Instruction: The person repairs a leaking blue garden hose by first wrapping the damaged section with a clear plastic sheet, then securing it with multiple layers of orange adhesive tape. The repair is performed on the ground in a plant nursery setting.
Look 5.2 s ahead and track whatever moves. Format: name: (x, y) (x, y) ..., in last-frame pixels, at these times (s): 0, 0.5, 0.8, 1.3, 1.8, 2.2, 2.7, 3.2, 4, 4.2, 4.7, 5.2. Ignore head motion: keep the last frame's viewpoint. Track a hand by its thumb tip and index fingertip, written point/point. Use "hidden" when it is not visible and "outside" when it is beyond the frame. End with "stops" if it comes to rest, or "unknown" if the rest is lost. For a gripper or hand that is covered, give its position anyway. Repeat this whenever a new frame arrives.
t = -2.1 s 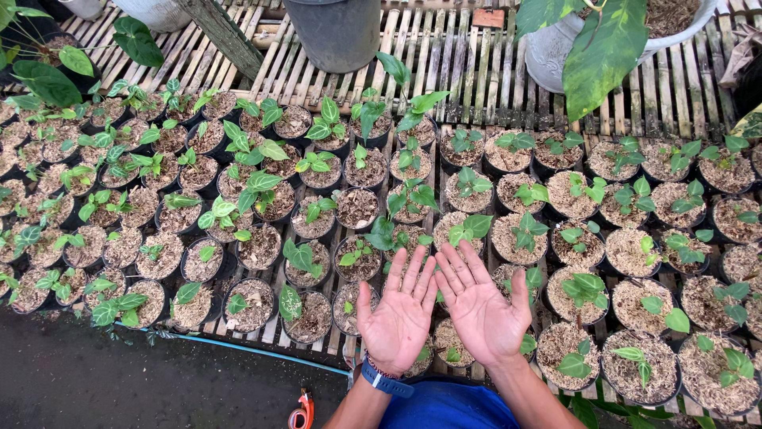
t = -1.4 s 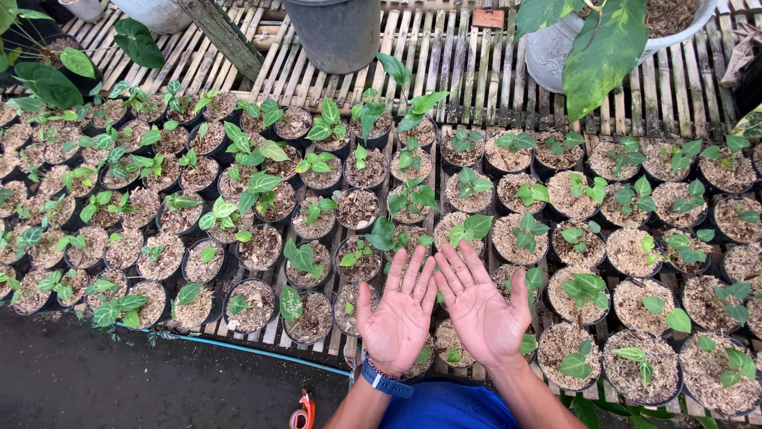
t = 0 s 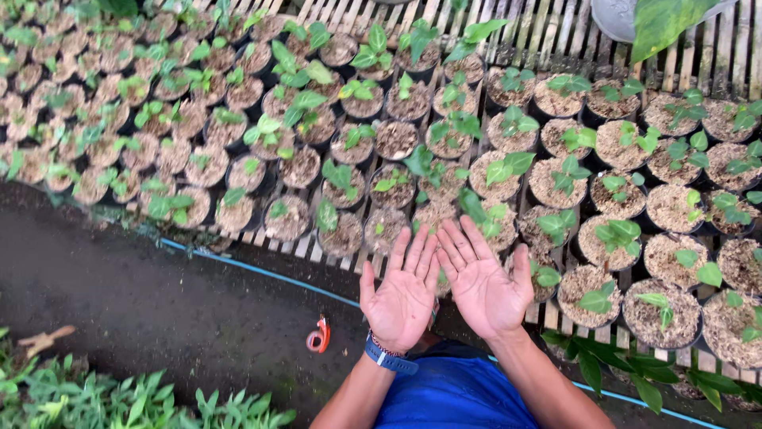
blue garden hose: (358, 306) (358, 306) (358, 306) (358, 306) (358, 306) (358, 306) (406, 286) (401, 273) (403, 282) (398, 279) (404, 272) (406, 278)
clear plastic sheet: hidden (371, 318) (371, 318) (371, 318) (371, 318) (371, 318) (371, 318) (401, 271) (403, 275) (402, 265) (409, 279) (405, 274)
left hand: (364, 259)/(408, 226) (362, 324)/(405, 286) (363, 327)/(402, 284) (430, 373)/(416, 352) (403, 324)/(395, 316) (393, 290)/(387, 285) (393, 281)/(385, 277) (402, 279)/(393, 264) (381, 282)/(373, 279) (401, 274)/(393, 270) (388, 295)/(387, 286) (400, 274)/(403, 271)
right hand: (529, 243)/(461, 217) (525, 310)/(457, 275) (524, 308)/(457, 271) (469, 404)/(469, 392) (452, 319)/(452, 317) (426, 275)/(429, 269) (421, 298)/(419, 287) (415, 283)/(414, 275) (412, 284)/(407, 276) (415, 291)/(405, 286) (419, 270)/(413, 264) (412, 273)/(410, 274)

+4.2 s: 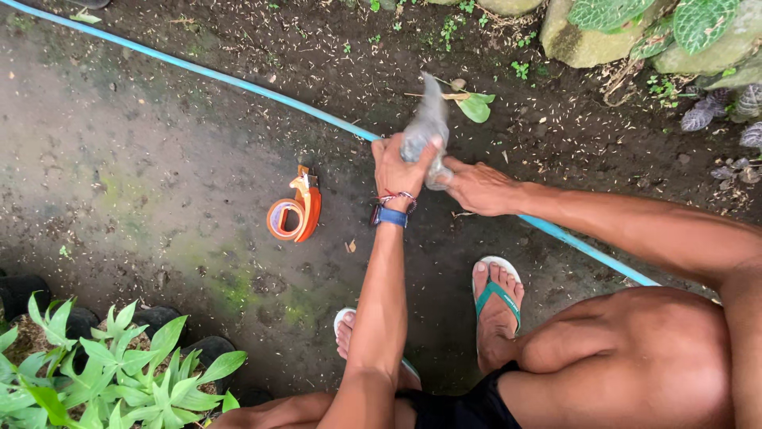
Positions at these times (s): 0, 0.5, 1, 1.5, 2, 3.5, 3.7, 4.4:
blue garden hose: (414, 160) (430, 146) (430, 161) (428, 161) (425, 156) (405, 182) (404, 173) (422, 127)
clear plastic sheet: (426, 129) (432, 169) (430, 151) (421, 210) (423, 189) (436, 114) (432, 130) (423, 150)
left hand: (420, 150)/(403, 140) (385, 195)/(384, 175) (419, 150)/(427, 145) (366, 140)/(421, 147) (425, 167)/(431, 158) (333, 107)/(329, 80) (357, 162)/(345, 140) (417, 172)/(422, 179)
right hand: (448, 193)/(429, 179) (471, 145)/(454, 129) (449, 151)/(440, 154) (441, 278)/(417, 280) (443, 178)/(446, 158) (434, 199)/(431, 200) (440, 187)/(433, 191) (457, 147)/(445, 140)

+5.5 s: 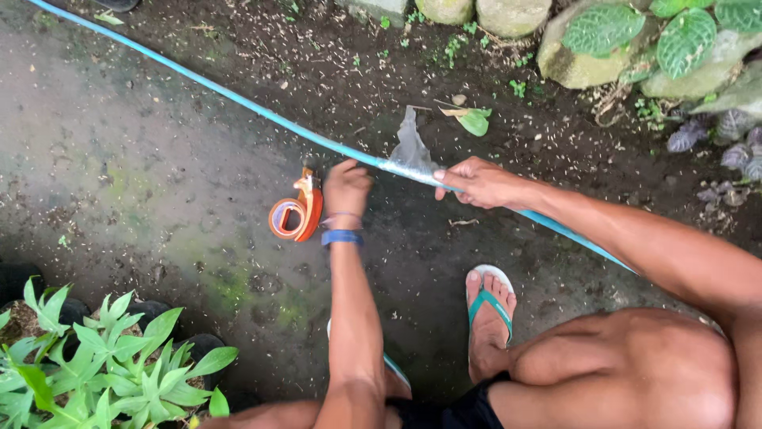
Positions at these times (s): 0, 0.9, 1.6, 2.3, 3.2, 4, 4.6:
blue garden hose: (408, 172) (415, 151) (407, 174) (409, 165) (415, 168) (409, 174) (403, 158)
clear plastic sheet: (411, 153) (405, 181) (401, 151) (404, 159) (424, 157) (408, 166) (412, 184)
left hand: (367, 171)/(355, 154) (395, 170)/(395, 189) (353, 44)/(377, 71) (418, 177)/(403, 143) (432, 123)/(434, 134) (354, 162)/(353, 153) (422, 183)/(420, 177)
right hand: (436, 175)/(441, 202) (447, 158)/(432, 146) (431, 181)/(420, 177) (448, 170)/(427, 170) (440, 192)/(426, 169) (429, 190)/(414, 172) (423, 168)/(424, 157)

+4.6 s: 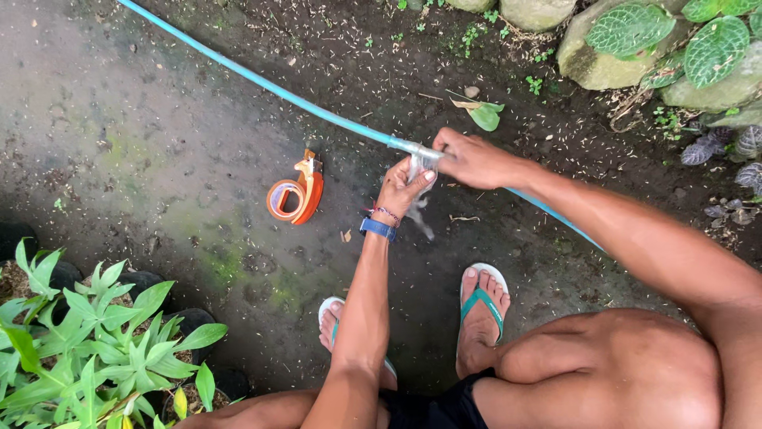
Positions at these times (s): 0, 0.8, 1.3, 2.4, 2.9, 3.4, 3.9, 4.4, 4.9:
blue garden hose: (414, 149) (417, 149) (404, 166) (419, 139) (421, 160) (372, 142) (404, 160) (408, 147) (419, 159)
clear plastic sheet: (420, 176) (417, 178) (432, 144) (419, 162) (427, 154) (456, 109) (417, 152) (418, 162) (428, 168)
left hand: (431, 176)/(429, 169) (418, 164)/(429, 166) (441, 96)/(452, 107) (421, 173)/(428, 182) (425, 140)/(432, 163) (452, 105)/(452, 146) (396, 184)/(397, 140) (419, 171)/(424, 177) (428, 180)/(436, 191)
right hand: (435, 161)/(436, 150) (438, 157)/(425, 142) (424, 159)/(433, 180) (442, 149)/(441, 160) (434, 173)/(433, 162) (417, 162)/(411, 142) (413, 153)/(432, 184) (434, 160)/(429, 177) (444, 180)/(444, 175)

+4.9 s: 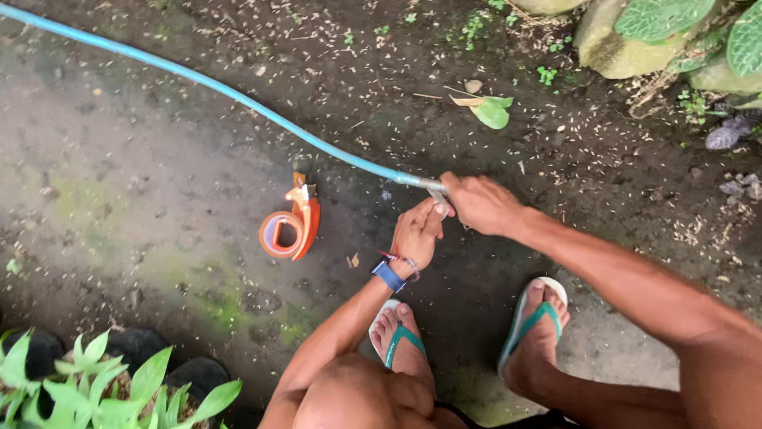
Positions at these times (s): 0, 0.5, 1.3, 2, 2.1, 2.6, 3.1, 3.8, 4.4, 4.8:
blue garden hose: (423, 182) (425, 199) (433, 196) (443, 184) (443, 180) (436, 187) (432, 188) (426, 192) (438, 182) (440, 183)
clear plastic sheet: (436, 192) (443, 177) (431, 197) (435, 188) (437, 183) (440, 186) (436, 183) (427, 187) (438, 172) (443, 172)
left hand: (439, 207)/(448, 215) (426, 175)/(426, 177) (428, 204)/(431, 192) (433, 188)/(441, 177) (428, 188)/(440, 178) (435, 196)/(433, 193) (432, 187)/(429, 183) (422, 182)/(418, 186) (428, 194)/(439, 179) (431, 189)/(438, 178)
right hand: (454, 202)/(453, 196) (436, 191)/(442, 213) (472, 176)/(479, 194) (432, 196)/(424, 210) (439, 193)/(433, 207) (446, 185)/(440, 201) (450, 201)/(457, 174) (444, 204)/(437, 186) (448, 194)/(443, 175) (453, 193)/(456, 174)

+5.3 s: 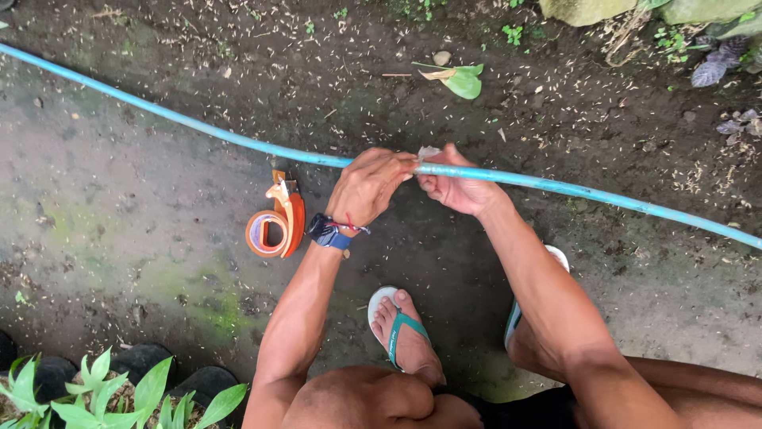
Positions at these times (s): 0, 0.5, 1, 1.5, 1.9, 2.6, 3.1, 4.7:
blue garden hose: (419, 168) (418, 170) (420, 151) (415, 161) (404, 170) (389, 174) (389, 180) (369, 219)
clear plastic sheet: (425, 157) (419, 163) (418, 158) (411, 165) (401, 171) (389, 174) (381, 179) (358, 217)
orange tape dispenser: (277, 222) (277, 222) (277, 222) (277, 222) (277, 222) (279, 221) (390, 226) (390, 254)
left hand: (407, 177)/(412, 163) (407, 179)/(414, 161) (403, 166)/(416, 144) (414, 170)/(414, 153) (414, 177)/(399, 157) (297, 228)/(278, 226) (384, 243)/(378, 226) (434, 245)/(432, 237)
right hand: (453, 142)/(421, 153) (430, 149)/(425, 149) (421, 165)/(418, 167) (420, 162)/(439, 149) (418, 174)/(422, 169) (416, 175)/(423, 177) (415, 178)/(417, 187) (385, 218)/(387, 224)

